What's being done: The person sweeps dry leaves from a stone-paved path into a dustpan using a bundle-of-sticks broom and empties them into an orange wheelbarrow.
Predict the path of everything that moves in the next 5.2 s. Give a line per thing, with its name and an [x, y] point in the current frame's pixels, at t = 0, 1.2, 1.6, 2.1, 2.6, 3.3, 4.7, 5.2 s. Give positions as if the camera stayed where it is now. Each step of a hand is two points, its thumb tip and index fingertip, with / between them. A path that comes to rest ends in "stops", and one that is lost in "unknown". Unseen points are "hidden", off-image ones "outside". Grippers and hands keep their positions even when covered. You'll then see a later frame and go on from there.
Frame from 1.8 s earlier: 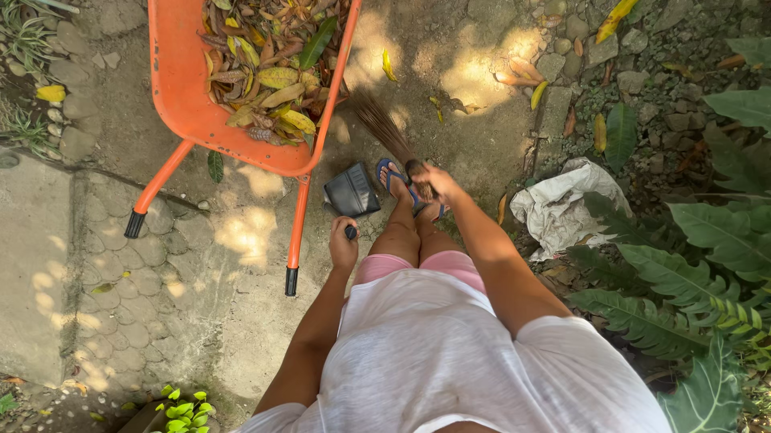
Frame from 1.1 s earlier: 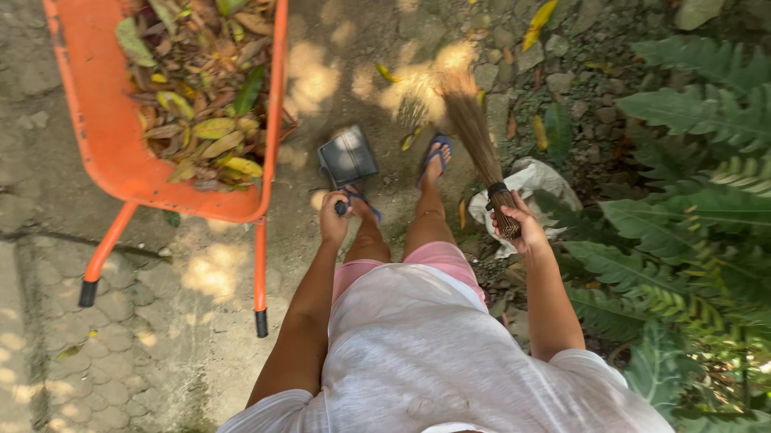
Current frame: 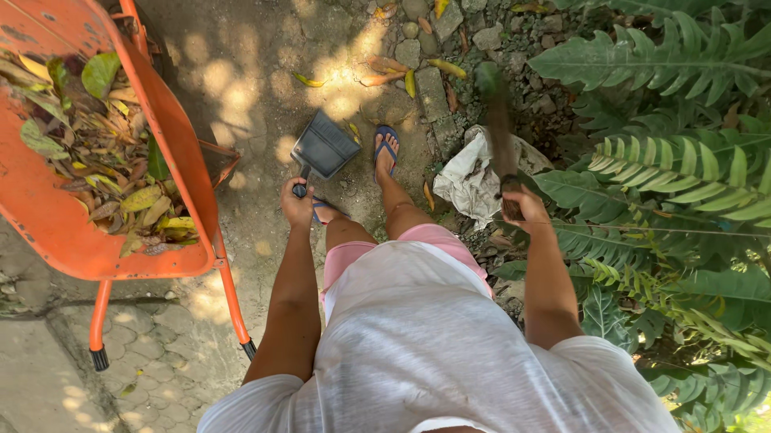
stick broom: [501, 147] [473, 141] [463, 149] [462, 142] [494, 85] [472, 2] [318, 73] [360, 132]
dark long-handled dustpan: [323, 148] [331, 138] [329, 137] [329, 136] [327, 134] [324, 128] [289, 155] [283, 167]
large green leaf: [489, 82] [417, 88] [386, 99] stops
left hand: [312, 189]/[302, 182] [324, 186]/[314, 175] [323, 187]/[313, 174] [323, 184]/[313, 173] [322, 184]/[312, 172] [323, 182]/[313, 171] [313, 191]/[300, 191] [299, 211]/[289, 213]
right hand: [506, 195]/[521, 184] [495, 217]/[512, 190] [470, 203]/[486, 183] [470, 194]/[479, 177] [494, 154]/[507, 117] [480, 86]/[498, 49] [366, 125]/[359, 94] [415, 183]/[414, 149]

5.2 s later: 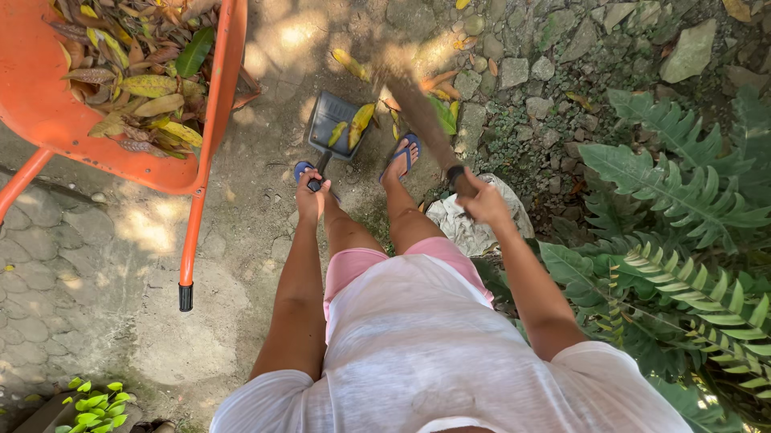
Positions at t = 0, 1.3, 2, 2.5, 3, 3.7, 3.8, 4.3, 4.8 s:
stick broom: [430, 135] [429, 166] [460, 175] [451, 169] [412, 164] [401, 170] [411, 172] [359, 104] [392, 167]
dark long-handled dustpan: [336, 130] [350, 152] [342, 152] [338, 149] [339, 146] [333, 152] [330, 153] stops
large green leaf: [441, 114] [441, 114] [441, 114] [399, 102] [414, 128] [359, 135] [360, 136] [372, 133] [365, 141]
left hand: [330, 179]/[320, 176] [349, 197]/[343, 189] [338, 197]/[331, 189] [337, 188]/[330, 179] [339, 185]/[331, 178] [333, 195]/[325, 189] [331, 198]/[322, 192] [334, 199]/[324, 192] [342, 193]/[329, 183]
right hand: [461, 205]/[469, 174] [469, 233]/[477, 209] [462, 239]/[478, 217] [478, 224]/[489, 204] [439, 212]/[447, 193] [432, 216]/[442, 198] [447, 227]/[451, 197] [407, 143]/[390, 120] [412, 222]/[424, 197]

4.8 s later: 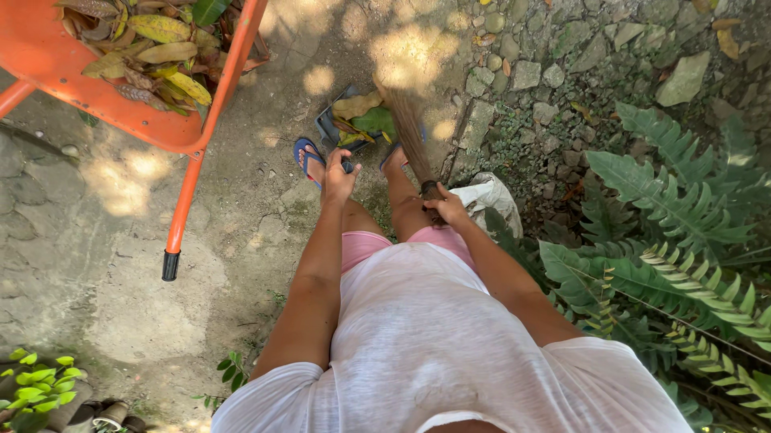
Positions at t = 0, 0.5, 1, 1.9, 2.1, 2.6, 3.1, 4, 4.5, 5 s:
stick broom: [412, 147] [382, 165] [366, 176] [382, 255] [383, 293] [269, 320] [217, 231] [354, 324] [409, 333] [384, 306]
dark long-handled dustpan: [347, 125] [346, 129] [333, 136] [362, 167] [359, 197] [130, 245] outside [405, 267] [392, 261] [410, 246]
large green leaf: [375, 121] [347, 137] [325, 150] [323, 240] [319, 290] [200, 92] outside stops
narrow orange leaf: hidden hidden hidden hidden hidden hidden [414, 213] [414, 213] [414, 213] [391, 178]
left hand: [359, 166]/[347, 155] [367, 169]/[359, 163] [348, 209]/[349, 201] [334, 296]/[342, 297] [327, 329]/[336, 329] [255, 356]/[260, 363] [100, 287]/[94, 299] [297, 291]/[298, 301] [355, 262]/[356, 260] [382, 254]/[389, 249]
right hand: [427, 204]/[439, 181] [393, 214]/[402, 197] [391, 214]/[373, 212] [410, 316]/[389, 299] [411, 354]/[390, 337] [342, 386]/[314, 368] [274, 314]/[286, 275] [328, 354]/[324, 348] [375, 335]/[372, 329] [352, 354]/[369, 335]

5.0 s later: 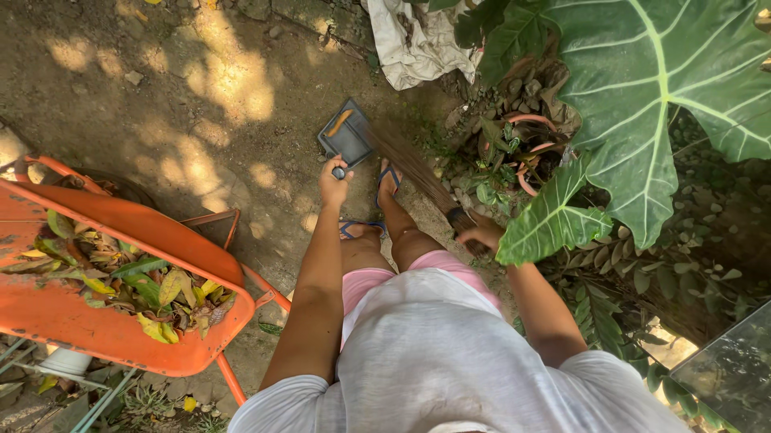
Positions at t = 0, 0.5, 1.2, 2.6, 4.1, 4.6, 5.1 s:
stick broom: [426, 183] [533, 87] [552, 67] [457, 152] hidden outside outside
dark long-handled dustpan: [349, 138] [353, 130] [351, 130] [345, 142] [151, 108] [66, 118] outside
narrow orange leaf: [340, 123] [345, 121] [346, 120] [345, 122] [202, 100] [167, 128] [99, 77]
left hand: [352, 173]/[344, 165] [353, 182]/[346, 173] [352, 184]/[346, 174] [359, 189]/[352, 180] [183, 187]/[170, 190] [87, 178]/[74, 183] outside
right hand: [458, 242]/[465, 208] [485, 132]/[509, 102] [539, 118]/[559, 94] [493, 185]/[499, 165] [301, 122]/[303, 132] [159, 39]/[168, 46] outside

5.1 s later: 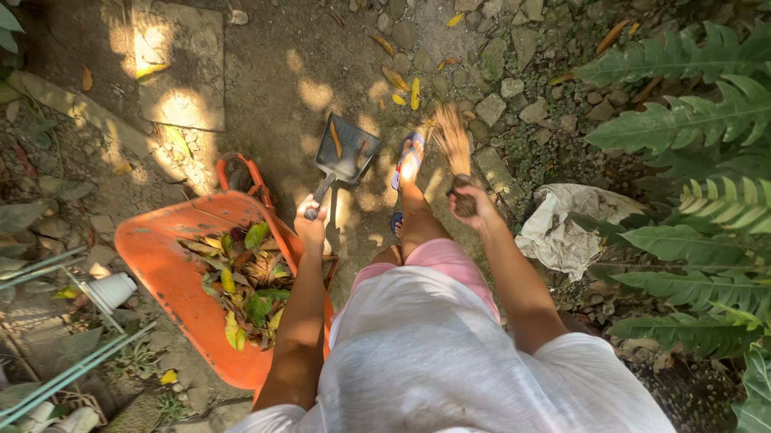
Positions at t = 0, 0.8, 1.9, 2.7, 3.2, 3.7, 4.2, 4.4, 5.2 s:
stick broom: [457, 154] [466, 108] [389, 63] [414, 106] [391, 107] [427, 130] [398, 114] [422, 106] [367, 33]
dark long-handled dustpan: [345, 153] [323, 5] [324, 7] [321, 8] [319, 6] [323, 9] [325, 10] [323, 12] [306, 12]
narrow orange leaf: [335, 137] outside outside outside outside outside [337, 1] outside outside
left hand: [326, 208]/[318, 202] [303, 53]/[303, 41] [304, 49]/[302, 35] [296, 51]/[291, 35] [298, 51]/[297, 37] [300, 54]/[299, 39] [305, 58]/[303, 43] [301, 58]/[299, 42] [286, 60]/[282, 46]
right hand: [458, 189]/[456, 186] [435, 138]/[445, 135] [381, 131]/[407, 117] [385, 149]/[419, 145] [380, 169]/[411, 158] [429, 196]/[447, 162] [393, 179]/[416, 152] [399, 172]/[429, 149] [352, 112]/[376, 85]

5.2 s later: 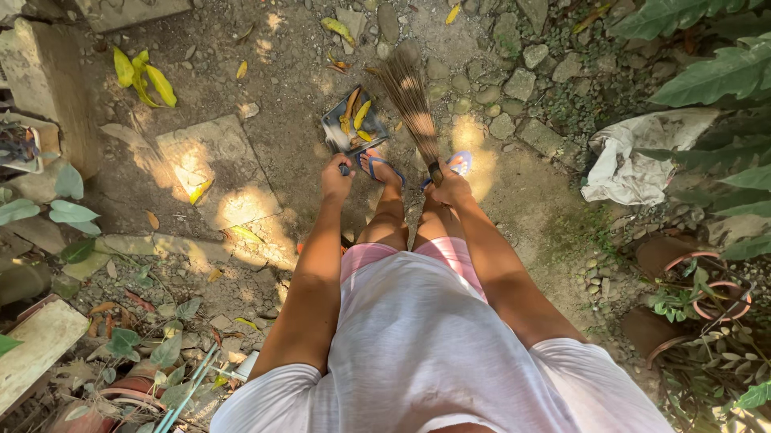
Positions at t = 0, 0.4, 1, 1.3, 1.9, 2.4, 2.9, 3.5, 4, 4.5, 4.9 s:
stick broom: [416, 118] [439, 166] [402, 161] [378, 150] [366, 38] [342, 70] [318, 73] outside outside outside outside
dark long-handled dustpan: [353, 125] [347, 127] [333, 131] [306, 140] [285, 131] [271, 100] [265, 88] outside outside outside outside
left hand: [353, 173]/[347, 165] [337, 179]/[332, 170] [323, 183]/[320, 177] [313, 186]/[306, 179] [286, 187]/[278, 184] [283, 150]/[273, 144] [269, 145]/[261, 143] outside outside outside outside
right hand: [436, 197]/[441, 158] [453, 223]/[460, 196] [430, 219]/[430, 203] [387, 197]/[392, 175] [395, 115]/[401, 75] [401, 100]/[396, 70] [373, 98]/[377, 73] outside outside outside outside

